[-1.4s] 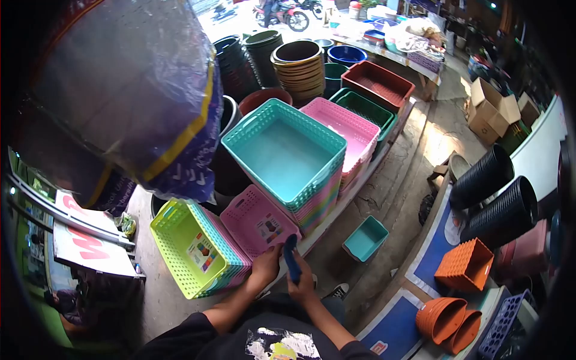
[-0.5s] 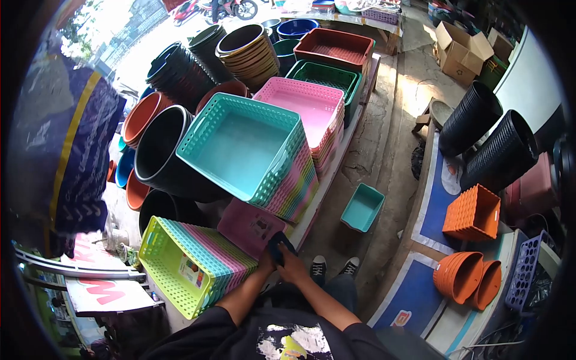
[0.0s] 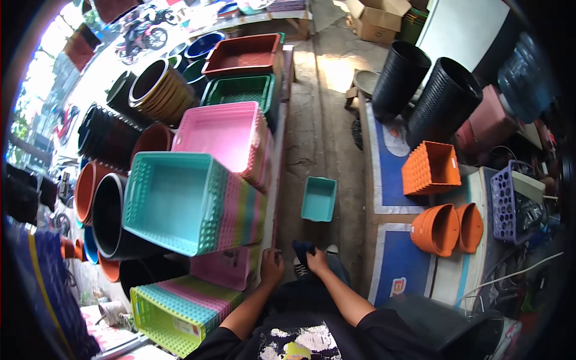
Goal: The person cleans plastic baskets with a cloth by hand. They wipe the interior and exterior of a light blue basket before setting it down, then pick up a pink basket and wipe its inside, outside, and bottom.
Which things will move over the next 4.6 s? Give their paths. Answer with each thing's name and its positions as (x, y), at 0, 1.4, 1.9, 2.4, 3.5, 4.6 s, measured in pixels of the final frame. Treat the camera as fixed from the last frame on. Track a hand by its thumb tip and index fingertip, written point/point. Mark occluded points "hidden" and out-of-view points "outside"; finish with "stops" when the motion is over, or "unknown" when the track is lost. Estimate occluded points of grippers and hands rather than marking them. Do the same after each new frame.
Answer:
dark blue cloth: (303, 250) (328, 214) (340, 211) (345, 239) (310, 163) (300, 245)
light blue plastic basket: (319, 199) (321, 192) (324, 188) (314, 201) (330, 213) (317, 207)
left hand: (280, 258)/(279, 252) (304, 207)/(300, 210) (305, 207)/(299, 206) (289, 216)/(286, 198) (293, 251)/(272, 195) (279, 256)/(263, 204)
right hand: (303, 254)/(304, 248) (331, 210)/(335, 207) (341, 206)/(348, 201) (353, 234)/(358, 222) (293, 192)/(297, 150) (280, 255)/(280, 245)

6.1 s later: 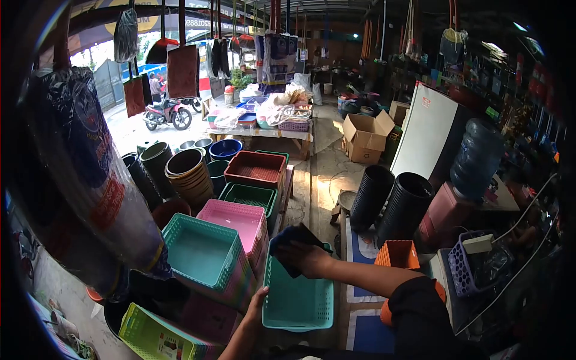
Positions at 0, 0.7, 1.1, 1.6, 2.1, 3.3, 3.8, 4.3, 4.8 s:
dark blue cloth: (293, 245) (287, 306) (329, 264) (326, 277) (315, 279) (293, 283) (293, 281) (324, 260) (327, 264)
light blue plastic basket: (299, 288) (280, 277) (273, 271) (288, 273) (283, 281) (288, 269) (298, 260) (299, 257) (278, 275)
left hand: (265, 289)/(276, 287) (256, 287)/(248, 269) (244, 279)/(260, 274) (260, 283)/(275, 282) (302, 323)/(305, 304) (257, 268)/(272, 266) (258, 275)/(277, 272) (270, 272)/(294, 270) (263, 286)/(279, 283)
right hand: (296, 264)/(278, 255) (284, 321)/(284, 315) (350, 253)/(332, 253) (316, 285)/(314, 277) (310, 287)/(308, 283) (277, 319)/(272, 282) (274, 304)/(283, 276) (311, 274)/(331, 252) (324, 275)/(323, 251)

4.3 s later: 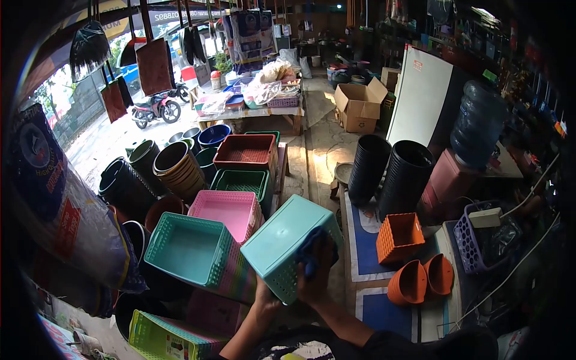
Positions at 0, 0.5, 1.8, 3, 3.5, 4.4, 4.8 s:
dark blue cloth: (313, 249) (316, 254) (291, 271) (289, 272) (316, 259) (271, 308) (249, 313)
light blue plastic basket: (290, 245) (270, 266) (297, 285) (283, 261) (272, 288) (236, 324) (206, 310)
left hand: (261, 263)/(286, 259) (255, 279)/(272, 274) (273, 286)/(268, 285) (237, 273)/(258, 263) (229, 295)/(244, 292) (257, 335)/(247, 323) (237, 322)/(230, 311)
right hand: (300, 265)/(320, 240) (313, 267)/(310, 240) (281, 289)/(277, 262) (302, 300)/(289, 271) (317, 270)/(315, 257) (278, 315)/(270, 305) (256, 324)/(251, 306)

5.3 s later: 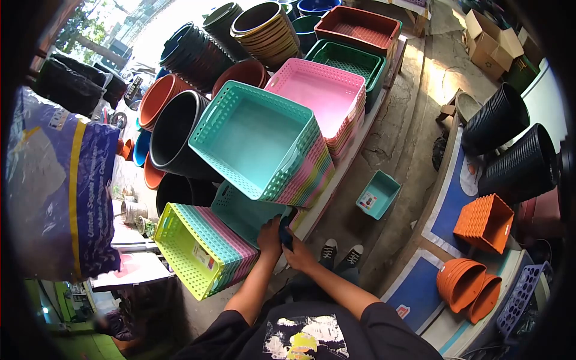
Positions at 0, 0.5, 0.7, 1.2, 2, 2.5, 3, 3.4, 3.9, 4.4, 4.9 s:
dark blue cloth: (286, 230) (295, 234) (307, 232) (372, 240) (376, 217) (382, 211) (380, 214) (377, 214) (400, 202) (413, 204) (407, 213)
light blue plastic basket: (249, 212) (265, 220) (264, 220) stops
light blue plastic basket: (378, 194) (378, 194) (378, 194) (378, 194) (381, 192) (383, 190) (382, 193) (380, 194) (394, 171) (400, 160) (389, 166)
printed paper label: (368, 201) (368, 201) (368, 201) (368, 201) (372, 196) (373, 195) (373, 196) (372, 196) (382, 187) (397, 162) (390, 183)
left hand: (279, 229)/(278, 216) (290, 235)/(288, 222) (293, 235)/(287, 222) (337, 241)/(339, 231) (366, 200)/(363, 193) (363, 194)/(362, 189) (363, 197)/(361, 194) (360, 198)/(359, 194) (379, 202)/(380, 193) (395, 177)/(401, 161) (386, 189)/(385, 170)
right hand: (284, 246)/(288, 229) (292, 246)/(297, 229) (305, 244)/(307, 236) (381, 240)/(377, 244) (381, 211)/(388, 211) (386, 208)/(392, 208) (385, 212)/(390, 211) (383, 211)/(389, 211) (404, 204)/(415, 196) (417, 203)/(430, 192) (412, 205)/(425, 194)

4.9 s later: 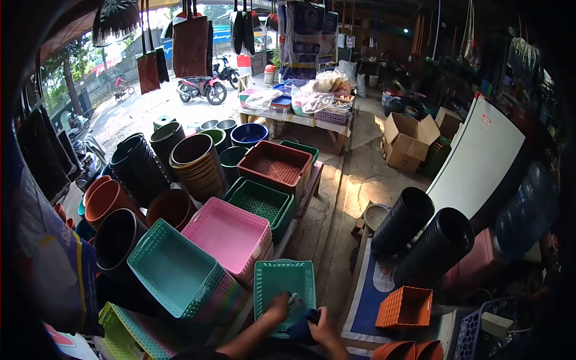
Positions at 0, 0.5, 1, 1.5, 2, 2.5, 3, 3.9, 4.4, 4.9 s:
dark blue cloth: (304, 326) (293, 340) outside outside (331, 323) (311, 274) (295, 250) (295, 299) (326, 272) (366, 264)
light blue plastic basket: (284, 293) (269, 312) (244, 345) (249, 342) (292, 300) (318, 289) (304, 272) (316, 263) (340, 286) (313, 279)
printed paper label: (292, 304) (247, 331) (194, 336) (196, 327) hidden hidden hidden hidden hidden hidden
left hand: (288, 309)/(287, 295) (248, 334)/(242, 325) (200, 337)/(197, 335) (230, 345)/(235, 343) (267, 312)/(266, 290) (293, 305)/(284, 268) (281, 292)/(271, 252) (294, 295)/(279, 262) (315, 301)/(304, 272) (290, 284)/(286, 268)
right hand: (307, 320)/(319, 310) (297, 332)/(305, 323) (274, 359)/(281, 352) outside/(287, 352) (338, 329)/(341, 311) (291, 291)/(293, 266) (285, 264)/(295, 239) (287, 299)/(284, 298) (328, 258)/(315, 258) (387, 265)/(371, 253)

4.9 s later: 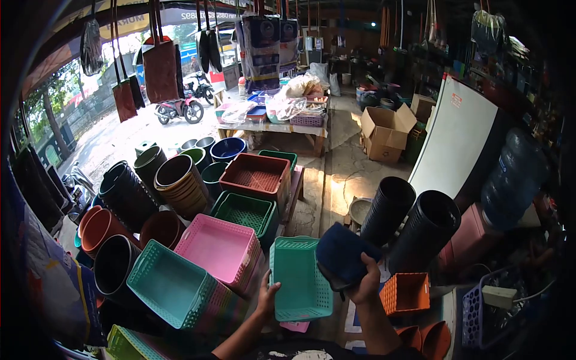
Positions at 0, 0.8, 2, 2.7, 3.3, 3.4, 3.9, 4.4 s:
dark blue cloth: (344, 256) (318, 255) (362, 272) (321, 289) (304, 287) (311, 278) (302, 288) (299, 296)
light blue plastic basket: (301, 278) (300, 278) (283, 272) (288, 288) (289, 282) (290, 284) (279, 273) (312, 260)
left hand: (278, 285)/(274, 271) (277, 285)/(270, 266) (255, 280)/(275, 275) (307, 325)/(309, 305) (273, 280)/(283, 282) (276, 282)/(285, 286) (256, 270)/(273, 269) (276, 282)/(296, 282)
right hand: (364, 254)/(347, 245) (313, 276)/(312, 262) (359, 285)/(358, 274) (320, 300)/(320, 290) (295, 313)/(298, 279) (299, 310)/(304, 270) (283, 319)/(285, 284) (281, 318)/(292, 290)

